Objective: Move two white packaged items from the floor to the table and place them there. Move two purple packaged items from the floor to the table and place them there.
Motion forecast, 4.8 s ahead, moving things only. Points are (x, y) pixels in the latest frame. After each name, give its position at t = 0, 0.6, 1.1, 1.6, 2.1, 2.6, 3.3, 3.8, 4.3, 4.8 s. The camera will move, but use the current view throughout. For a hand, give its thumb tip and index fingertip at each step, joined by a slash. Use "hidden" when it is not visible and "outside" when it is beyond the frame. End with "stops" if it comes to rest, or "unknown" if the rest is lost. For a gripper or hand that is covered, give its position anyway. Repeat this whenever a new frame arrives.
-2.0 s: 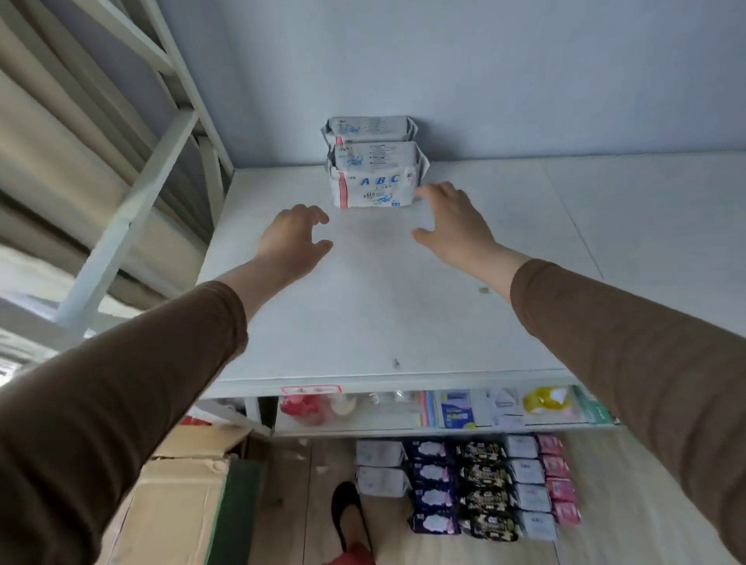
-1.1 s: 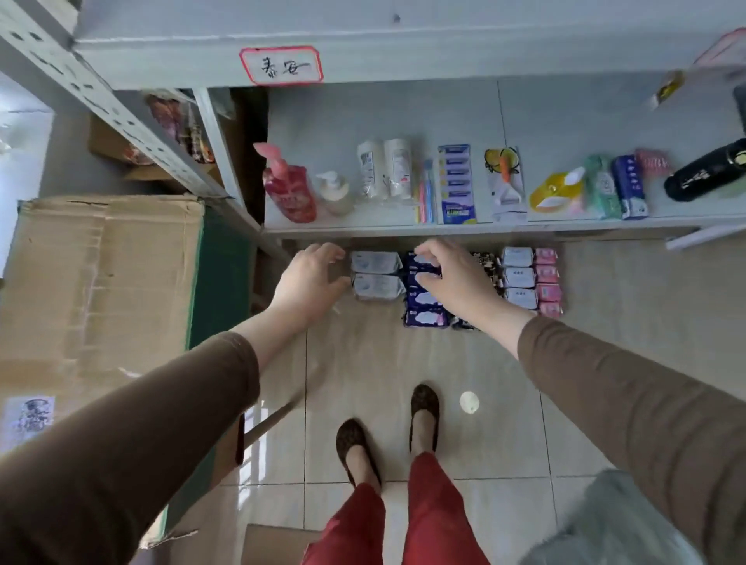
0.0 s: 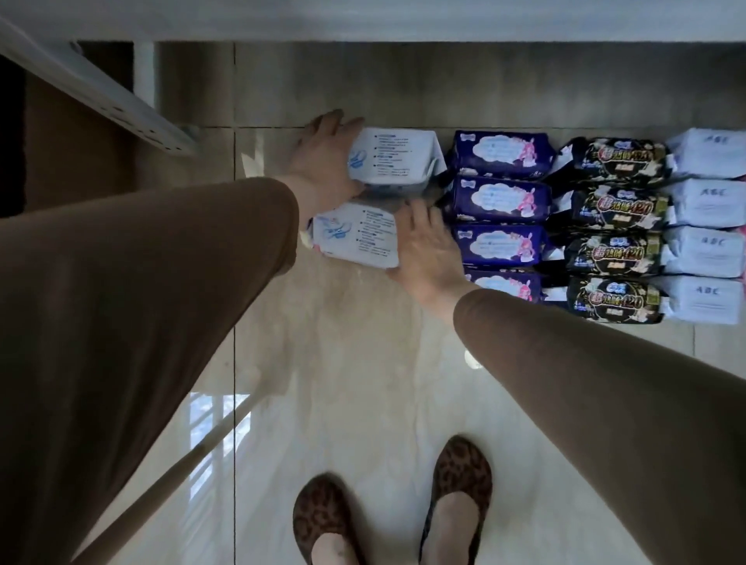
white ABC pad pack: (361, 234) (390, 317) hidden hidden hidden hidden hidden hidden hidden hidden
white ABC pad pack: (390, 158) (345, 210) hidden hidden hidden hidden hidden hidden hidden hidden
left hand: (365, 185)/(358, 119) (312, 257)/(295, 190) unknown
right hand: (394, 267)/(401, 215) (430, 361)/(439, 302) unknown

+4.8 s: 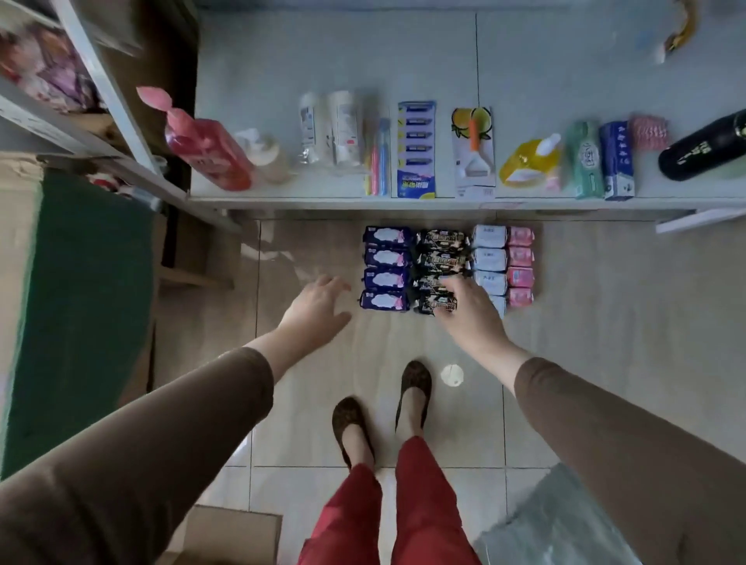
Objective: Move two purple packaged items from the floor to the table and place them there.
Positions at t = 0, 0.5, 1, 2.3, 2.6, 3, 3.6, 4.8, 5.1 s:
purple pad pack: (384, 301) (384, 301) (379, 310) (562, 134) hidden outside outside outside outside
purple pad pack: (386, 278) (386, 278) (388, 282) outside hidden hidden outside outside outside
left hand: (349, 316)/(350, 289) (359, 309)/(360, 288) (373, 292)/(373, 270) outside unknown
right hand: (439, 307)/(443, 283) (404, 319)/(404, 297) (389, 328)/(395, 308) (641, 187)/(674, 22) unknown

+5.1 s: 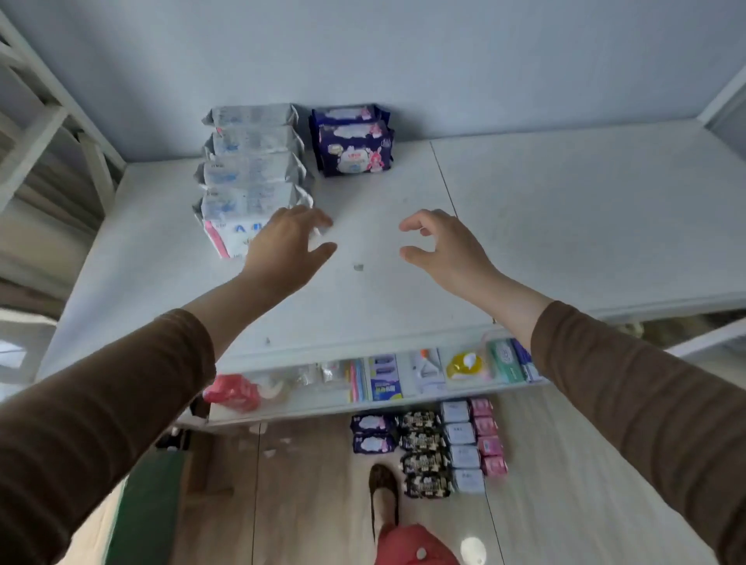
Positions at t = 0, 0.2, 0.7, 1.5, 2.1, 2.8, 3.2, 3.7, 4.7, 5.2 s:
purple pad pack: (373, 443) (373, 443) (373, 443) (373, 443) (364, 476) (419, 498) (497, 395) (460, 233) (367, 192) (364, 190)
purple pad pack: (372, 423) (372, 423) (372, 423) (372, 423) (371, 439) (357, 456) (411, 340) (395, 183) (361, 152) (361, 152)
left hand: (332, 243)/(329, 223) (328, 324)/(325, 303) (344, 508)/(344, 497) (358, 448)/(354, 428) (359, 449)/(356, 432) (342, 482)/(329, 446) (395, 363)/(372, 320) (377, 200)/(356, 176) (337, 141)/(325, 136) (355, 186)/(352, 171)
right hand: (405, 249)/(403, 231) (411, 323)/(409, 306) (422, 486)/(417, 477) (391, 459)/(387, 441) (377, 488)/(380, 468) (441, 526)/(440, 473) (536, 421)/(532, 365) (488, 245)/(492, 211) (386, 195)/(393, 173) (414, 207)/(427, 179)

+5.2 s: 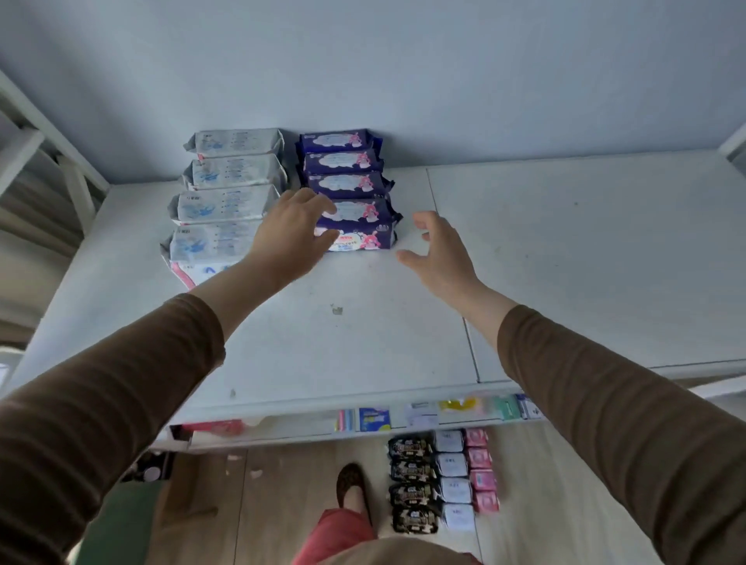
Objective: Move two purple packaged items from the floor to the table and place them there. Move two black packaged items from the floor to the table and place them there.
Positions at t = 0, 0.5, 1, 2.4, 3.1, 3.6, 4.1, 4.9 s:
black pad pack: (414, 520) (414, 520) (414, 520) (418, 538) outside (578, 398) (515, 228) (442, 176)
black pad pack: (414, 494) (414, 494) (414, 494) (415, 500) (422, 524) (464, 323) (461, 159) (430, 140)
left hand: (333, 230)/(331, 212) (429, 449)/(423, 423) outside (402, 512)/(396, 495) (408, 558)/(389, 521) (437, 347)/(423, 313) (437, 171)/(429, 151) (409, 146)/(398, 129)
right hand: (399, 252)/(414, 220) (499, 453)/(492, 426) outside/(481, 559) (434, 550)/(432, 531) outside/(536, 564) (607, 422)/(621, 379) (537, 245)/(551, 219) (461, 187)/(470, 165)

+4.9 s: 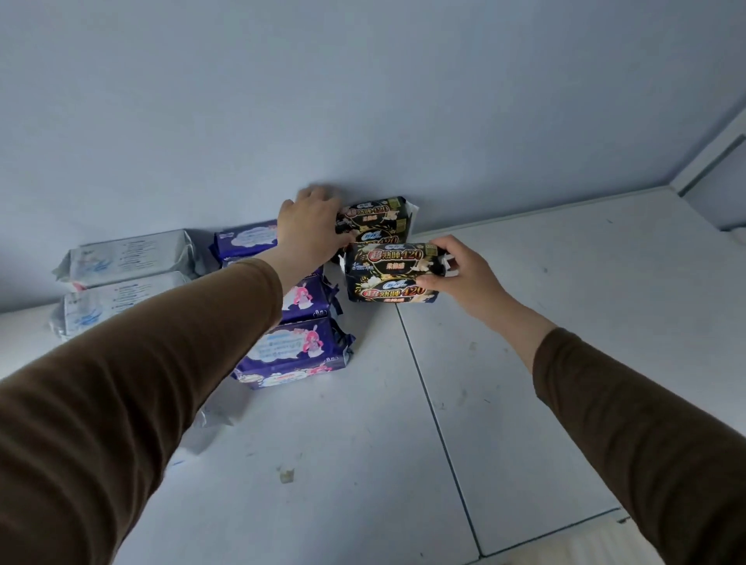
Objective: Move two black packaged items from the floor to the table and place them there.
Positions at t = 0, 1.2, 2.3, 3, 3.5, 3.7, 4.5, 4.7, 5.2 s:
black pad pack: (394, 273) (369, 233) stops
black pad pack: (409, 560) (409, 560) (409, 560) outside outside outside (545, 417) (498, 371) (431, 352)
black pad pack: (402, 532) (402, 532) (402, 532) (406, 557) outside outside (439, 334) (422, 296) (398, 282)
left hand: (351, 233)/(335, 211) outside/(430, 563) outside/(383, 556) outside/(387, 554) outside outside (419, 348)/(394, 324) (403, 312)/(387, 280) (385, 300)/(358, 267)
right hand: (419, 282)/(425, 254) outside/(531, 547) outside/(432, 559) outside outside outside (582, 428)/(591, 380) (532, 382)/(541, 342) (464, 358)/(469, 322)

